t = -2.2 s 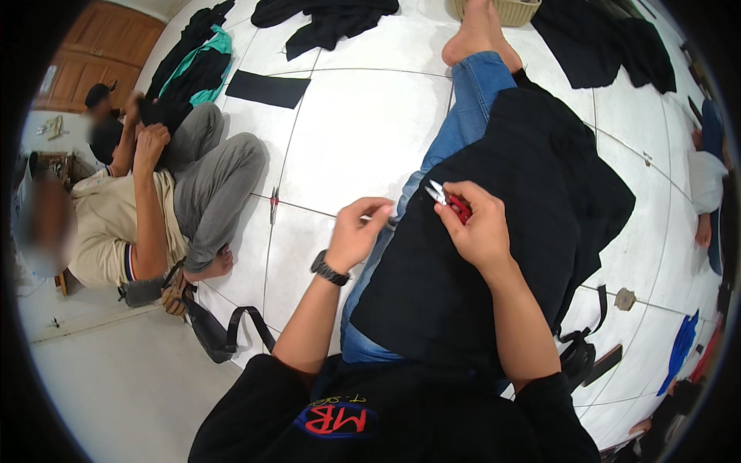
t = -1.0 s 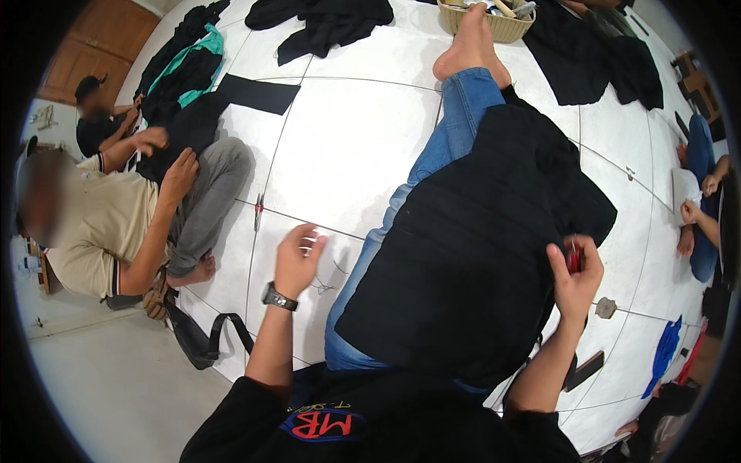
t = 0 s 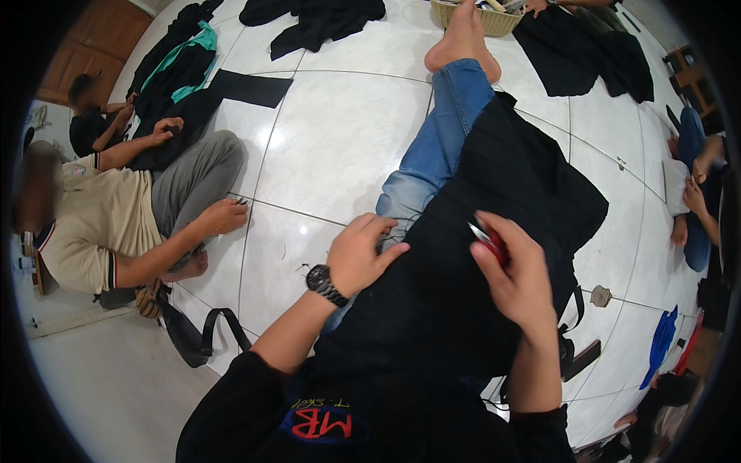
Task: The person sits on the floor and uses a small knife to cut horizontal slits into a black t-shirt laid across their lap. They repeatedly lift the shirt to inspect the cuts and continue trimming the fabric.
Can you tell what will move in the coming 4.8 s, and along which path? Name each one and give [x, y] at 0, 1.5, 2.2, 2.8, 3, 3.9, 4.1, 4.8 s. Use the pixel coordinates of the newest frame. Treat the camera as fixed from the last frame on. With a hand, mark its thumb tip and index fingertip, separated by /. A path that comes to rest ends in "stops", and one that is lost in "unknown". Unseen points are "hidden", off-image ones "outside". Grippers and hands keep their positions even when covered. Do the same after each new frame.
black t-shirt fabric: [463, 260] [482, 232] [482, 232] [482, 232] [482, 232] [474, 248] [471, 241] [464, 243]
red thread snips: [489, 241] [415, 263] [431, 228] [415, 241] [418, 241] [512, 176] [504, 173] [468, 152]
left hand: [400, 246]/[390, 224] [396, 221]/[392, 224] [397, 217]/[394, 222] [394, 222]/[392, 226] [386, 223]/[384, 227] [471, 178]/[453, 173] [468, 163]/[451, 172] [451, 147]/[452, 157]
right hand: [473, 253]/[484, 223] [414, 269]/[413, 252] [429, 237]/[434, 219] [418, 253]/[419, 235] [418, 250]/[421, 233] [503, 180]/[508, 167] [494, 170]/[500, 157] [471, 164]/[473, 149]

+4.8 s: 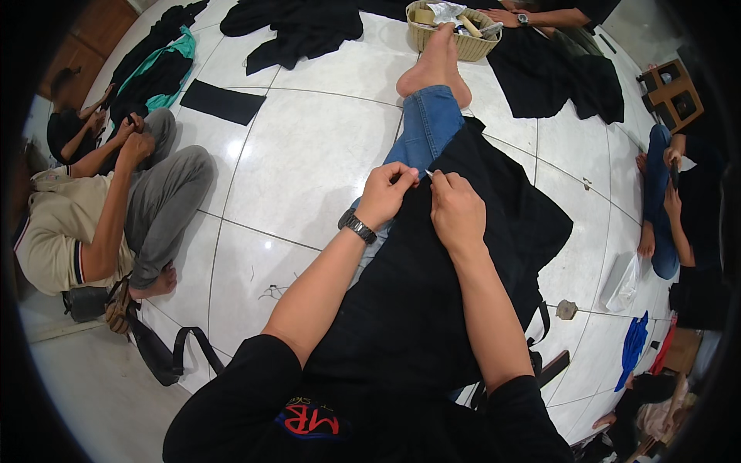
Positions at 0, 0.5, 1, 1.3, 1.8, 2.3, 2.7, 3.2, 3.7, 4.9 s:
black t-shirt fabric: [428, 264] [428, 264] [428, 264] [428, 264] [428, 264] [428, 271] [425, 270] [420, 278] [417, 280] [457, 266]
red thread snips: [433, 177] [459, 193] [426, 210] [419, 200] [441, 212] [448, 217] [437, 225] [408, 223] [417, 248] [520, 295]
left hand: [416, 172]/[417, 182] [415, 188]/[416, 182] [407, 197]/[405, 201] [403, 194]/[403, 199] [391, 206]/[398, 205] [402, 222]/[405, 212] [397, 211]/[394, 212] [394, 208]/[392, 218] [374, 215]/[376, 223] [368, 278]/[362, 270]
right hand: [435, 189]/[438, 175] [451, 193]/[461, 178] [428, 216]/[432, 202] [427, 211]/[426, 197] [436, 213]/[445, 198] [440, 218]/[450, 201] [434, 230]/[441, 213] [411, 232]/[413, 216] [413, 255]/[414, 238] [504, 283]/[516, 298]

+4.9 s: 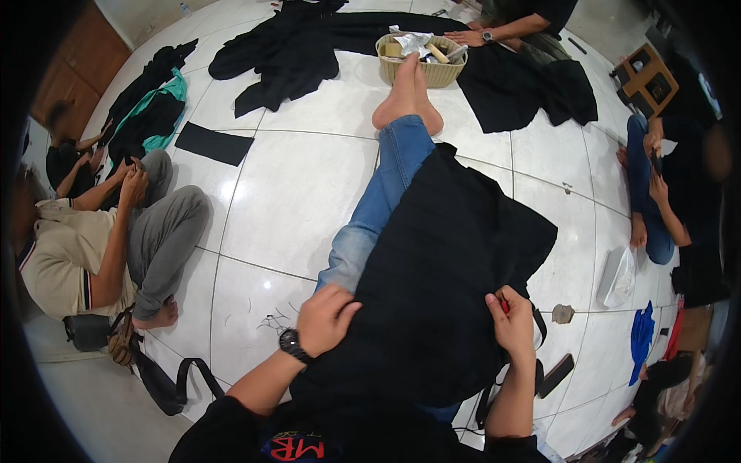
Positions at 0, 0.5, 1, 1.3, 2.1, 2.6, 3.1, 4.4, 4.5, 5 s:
black t-shirt fabric: [440, 284] [416, 314] [427, 296] [419, 287] [418, 288] [418, 288] [423, 287] [414, 300] stops
red thread snips: [505, 304] [432, 408] [492, 200] [461, 173] [438, 168] [455, 184] [434, 186] [430, 200] [427, 202] [432, 198]
left hand: [355, 301]/[348, 294] [300, 401]/[286, 401] [416, 168]/[413, 156] [431, 161]/[427, 157] [427, 151]/[424, 156] [423, 177]/[418, 174] [416, 173]/[412, 176] [406, 194]/[404, 196] [406, 192]/[405, 195] [391, 183]/[397, 184]
right hand: [487, 295]/[501, 308] [438, 414]/[446, 404] [499, 169]/[481, 170] [451, 170]/[463, 164] [438, 174]/[443, 171] [448, 185]/[457, 176] [435, 192]/[440, 187] [432, 207]/[435, 197] [430, 208]/[431, 199] [432, 205]/[435, 194]

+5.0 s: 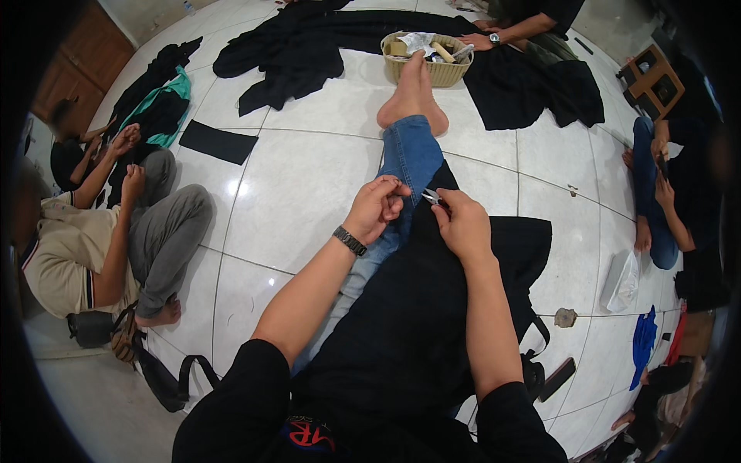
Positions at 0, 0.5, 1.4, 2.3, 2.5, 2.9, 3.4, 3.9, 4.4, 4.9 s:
red thread snips: [437, 199] [436, 227] [437, 227] [408, 238] [410, 238] [424, 244] [406, 254] [397, 253] [398, 264] [392, 268]
left hand: [395, 183]/[401, 185] [405, 220]/[402, 218] [382, 213]/[391, 212] [388, 233]/[388, 239] [381, 228]/[383, 234] [382, 250]/[382, 242] [381, 253]/[379, 255] [380, 248]/[380, 254] [370, 245]/[371, 251] [344, 249]/[345, 255]
right hand: [436, 206]/[439, 195] [436, 234]/[440, 217] [436, 235]/[442, 219] [415, 246]/[416, 233] [415, 247]/[418, 231] [422, 248]/[429, 232] [410, 263]/[413, 247] [404, 261]/[404, 248] [402, 271]/[403, 255] [397, 278]/[397, 261]

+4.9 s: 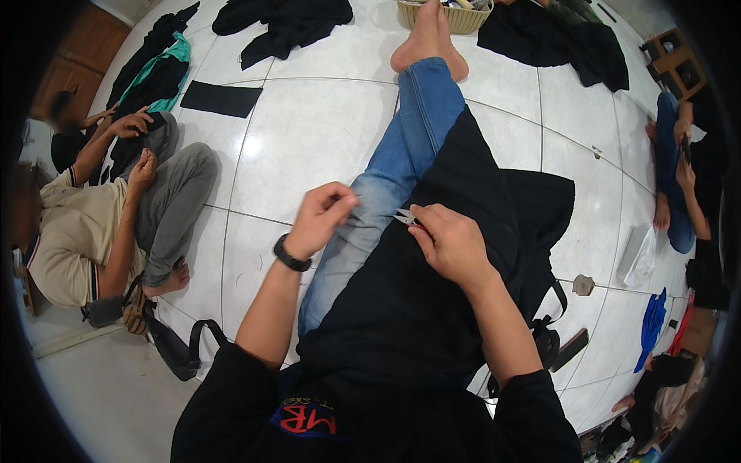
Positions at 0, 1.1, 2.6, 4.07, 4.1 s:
red thread snips: [410, 219] [405, 228] [399, 237] [591, 246] [592, 250]
left hand: [356, 198]/[358, 205] [372, 217]/[372, 222] [377, 219]/[376, 222] [281, 259]/[268, 241] [284, 254]/[270, 235]
right hand: [414, 229]/[415, 210] [411, 237]/[410, 218] [406, 246]/[404, 232] [588, 235]/[578, 225] [591, 240]/[581, 233]

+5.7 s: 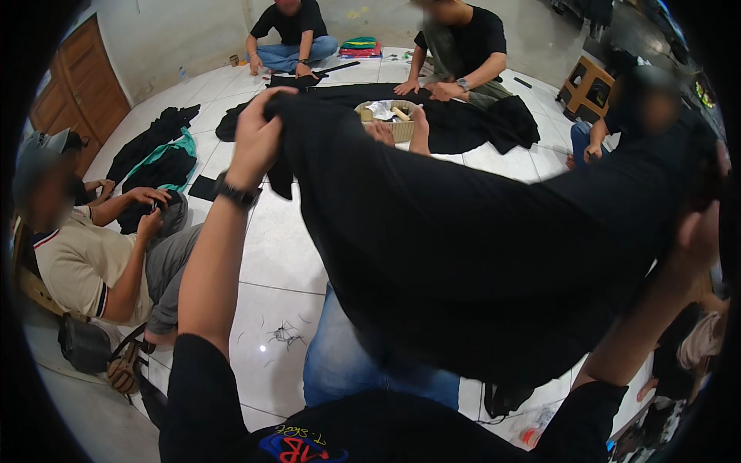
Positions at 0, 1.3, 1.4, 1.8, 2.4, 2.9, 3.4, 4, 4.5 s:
black t-shirt fabric: [475, 260] [398, 124] [385, 120] [304, 145] [364, 75] [370, 204] [367, 200] [386, 214] [372, 202]
red thread snips: hidden [569, 106] [544, 122] [432, 196] [545, 104] [459, 253] [436, 178] [427, 321] [411, 280]
left hand: [285, 114]/[295, 90] [263, 20]/[275, 10] [268, 3]/outside [208, 6]/outside [192, 35]/[212, 20] [237, 252]/[242, 244] [220, 226]/[225, 215] [400, 266]/[413, 271] [347, 240]/[370, 233]

